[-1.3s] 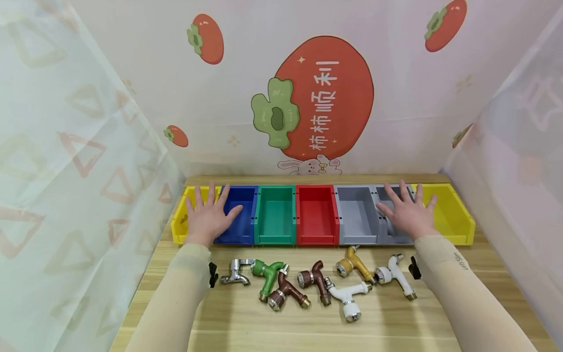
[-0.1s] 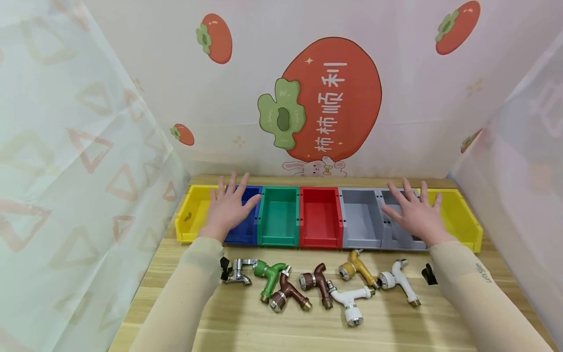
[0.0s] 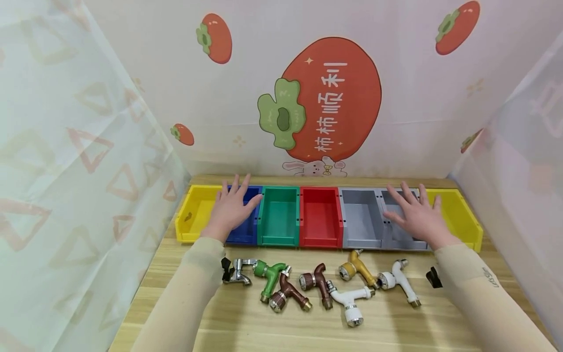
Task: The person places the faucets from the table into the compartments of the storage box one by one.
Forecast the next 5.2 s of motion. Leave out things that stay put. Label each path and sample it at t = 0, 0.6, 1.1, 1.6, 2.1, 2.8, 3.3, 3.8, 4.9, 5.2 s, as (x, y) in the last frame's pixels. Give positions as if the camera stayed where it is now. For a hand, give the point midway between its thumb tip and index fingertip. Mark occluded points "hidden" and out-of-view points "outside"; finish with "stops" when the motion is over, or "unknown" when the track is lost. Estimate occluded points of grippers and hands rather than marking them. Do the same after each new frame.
white faucet: (400, 279) (400, 279) (400, 279) (400, 279) (400, 279) (403, 280) (404, 272) (411, 252) (446, 218) (450, 213)
left hand: (251, 186) (252, 194) (253, 208) stops
right hand: (383, 201) (395, 239) (395, 272) (397, 294) (398, 293) (397, 295) (399, 289) (408, 273) (437, 230) (441, 224)

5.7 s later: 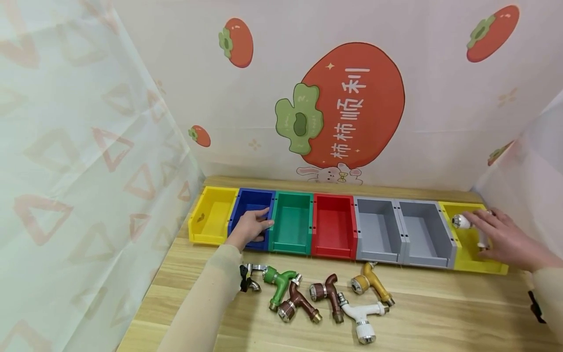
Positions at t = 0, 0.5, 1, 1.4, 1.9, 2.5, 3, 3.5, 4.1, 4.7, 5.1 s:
white faucet: (477, 225) (478, 228) (474, 230) (472, 231) (473, 232) (470, 234) stops
right hand: (468, 234) (467, 236) (461, 236) (459, 238) (458, 239) (456, 238) (460, 232) (451, 231) (414, 252) (386, 285) (375, 294)

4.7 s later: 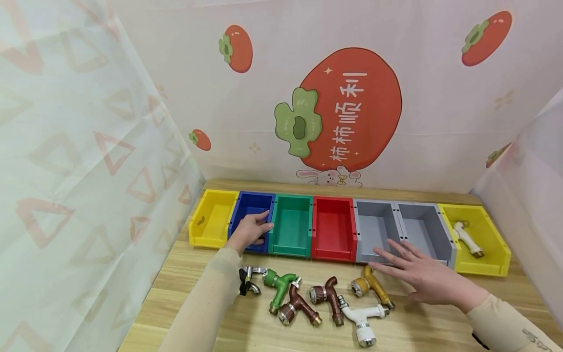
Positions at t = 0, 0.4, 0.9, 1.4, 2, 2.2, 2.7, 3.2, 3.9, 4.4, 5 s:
golden yellow faucet: (370, 281) (370, 281) (370, 281) (372, 283) (374, 284) (376, 284) (379, 286) (382, 279) (390, 258) (398, 244) (409, 235)
right hand: (386, 287) (375, 297) (373, 300) (369, 307) (371, 302) (373, 303) (376, 306) (380, 294) (387, 276) (393, 263) (402, 256)

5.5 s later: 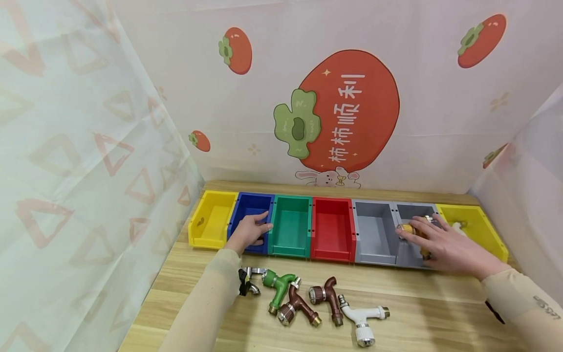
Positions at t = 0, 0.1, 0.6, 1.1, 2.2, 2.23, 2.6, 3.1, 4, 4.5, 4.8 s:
right hand: (410, 249) (411, 248) (416, 245) (422, 249) (417, 249) (417, 249) (416, 248) (417, 248) (417, 241) (422, 237) (424, 237)

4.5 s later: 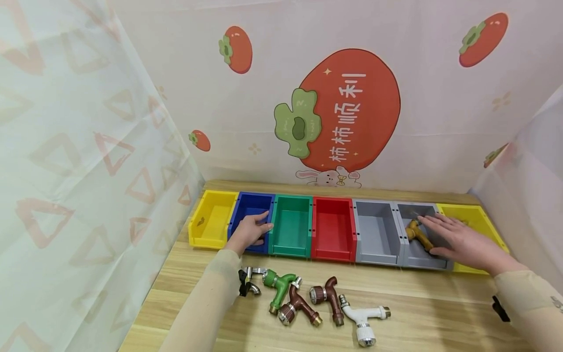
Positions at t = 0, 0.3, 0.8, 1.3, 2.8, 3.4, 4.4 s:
white faucet: (362, 317) (362, 317) (362, 317) (362, 317) (365, 301) (368, 299) (366, 296)
right hand: (423, 237) (425, 236) (406, 249) (384, 278) (366, 315) (369, 309) (361, 310)

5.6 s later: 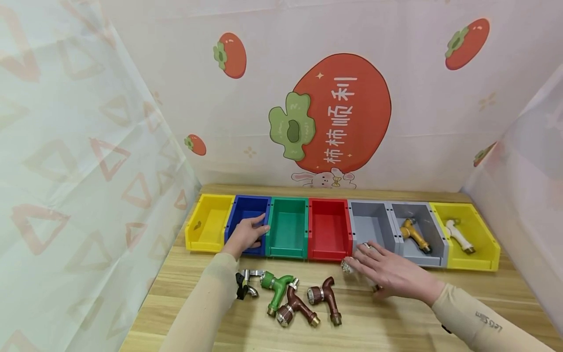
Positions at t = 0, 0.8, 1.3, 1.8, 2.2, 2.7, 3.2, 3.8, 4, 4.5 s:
white faucet: (364, 266) (372, 239) (376, 234) (376, 232) stops
left hand: (263, 220) (263, 220) (263, 220) (263, 220) (263, 220) (263, 220) (263, 220) (263, 221) (262, 221) (272, 226)
right hand: (357, 281) (363, 253) (369, 245) (368, 243) (367, 241) (369, 244) (371, 238) (395, 219) (396, 225) (393, 232)

